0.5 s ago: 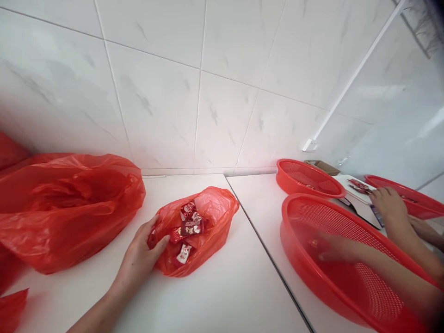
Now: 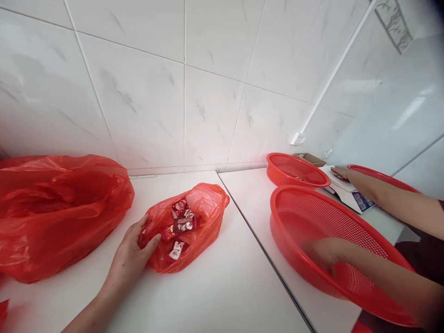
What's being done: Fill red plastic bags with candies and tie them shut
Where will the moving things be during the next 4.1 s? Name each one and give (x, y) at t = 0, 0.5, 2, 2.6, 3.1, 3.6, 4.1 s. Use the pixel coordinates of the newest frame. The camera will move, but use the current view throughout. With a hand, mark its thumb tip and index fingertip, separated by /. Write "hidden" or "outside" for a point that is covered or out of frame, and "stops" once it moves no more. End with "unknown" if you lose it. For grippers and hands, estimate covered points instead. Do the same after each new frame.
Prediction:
red plastic bag: (186, 228) (187, 228) (183, 200) (183, 225) (183, 235) (180, 233) (185, 226)
left hand: (158, 231)/(149, 215) (159, 232)/(149, 215) (110, 132)/(99, 113) (158, 168)/(158, 171) (169, 203)/(172, 199) (158, 201)/(154, 208) (156, 229)/(158, 235)

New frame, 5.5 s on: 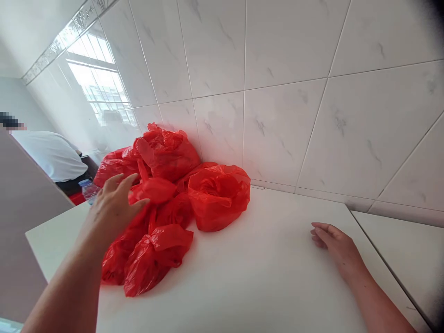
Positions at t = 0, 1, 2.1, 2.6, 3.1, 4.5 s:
red plastic bag: hidden hidden (230, 204) (252, 222) (269, 215) (327, 252)
bundle of red plastic bags: (219, 195) (218, 198) (224, 223) (232, 217) hidden (219, 200)
left hand: (146, 193)/(138, 173) (224, 181)/(220, 177) (214, 200)/(213, 198) (246, 242)/(256, 237) unknown
right hand: (316, 228)/(312, 225) (315, 229)/(309, 225) (311, 228)/(306, 228) (252, 243)/(262, 212) (302, 214)/(291, 212) (383, 248)/(377, 241)

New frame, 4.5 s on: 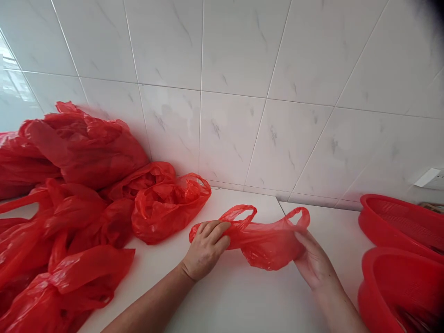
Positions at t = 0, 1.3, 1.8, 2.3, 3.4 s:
red plastic bag: (264, 240) (246, 286) (252, 235) (239, 260) (251, 266)
left hand: (221, 238)/(225, 244) (237, 241)/(235, 244) (210, 210)/(207, 213) (226, 264)/(239, 261) unknown
right hand: (294, 229)/(292, 224) (239, 265)/(239, 253) unknown

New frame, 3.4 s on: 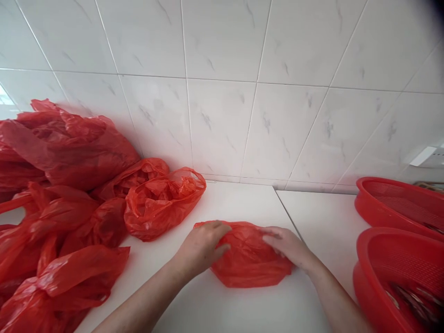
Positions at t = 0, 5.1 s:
red plastic bag: (248, 254) (243, 243)

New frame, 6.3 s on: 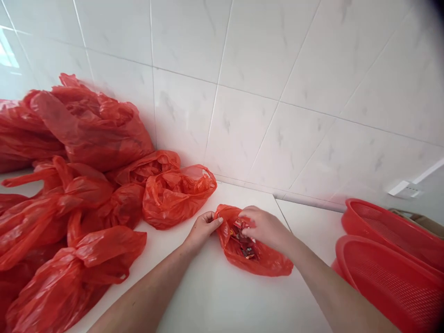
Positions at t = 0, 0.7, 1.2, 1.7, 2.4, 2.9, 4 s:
red plastic bag: (250, 245) (251, 241) (242, 228) (247, 224) (287, 211) (312, 245) (306, 258)
handful of wrapped candies: (243, 225) (244, 225) (244, 225) (250, 219) hidden hidden hidden
left hand: (224, 219)/(221, 224) (220, 216)/(215, 223) (209, 207)/(205, 216) (205, 200)/(204, 210) (237, 160)/(231, 162) (263, 172)/(256, 170) (259, 203)/(257, 211)
right hand: (248, 230)/(242, 223) (275, 239)/(276, 239) (269, 217)/(267, 223) (278, 216)/(279, 220) (316, 197)/(313, 193) (346, 195)/(340, 194) (296, 208)/(278, 227)

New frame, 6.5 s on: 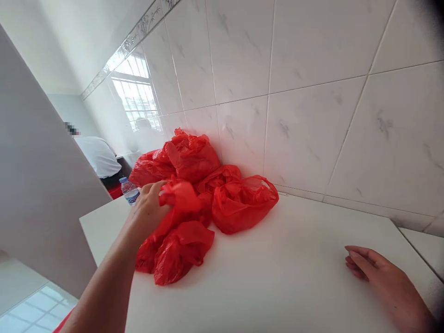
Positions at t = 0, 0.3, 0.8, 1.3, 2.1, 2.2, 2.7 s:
red plastic bag: (179, 203) (186, 215) stops
red plastic bag: hidden hidden (260, 188) (285, 199) (325, 242) (325, 241) (328, 251)
left hand: (171, 201)/(169, 182) (227, 203)/(228, 191) (264, 183)/(260, 180) (305, 215)/(306, 217) (283, 243)/(287, 234) (280, 242)/(286, 236) (286, 239)/(282, 235)

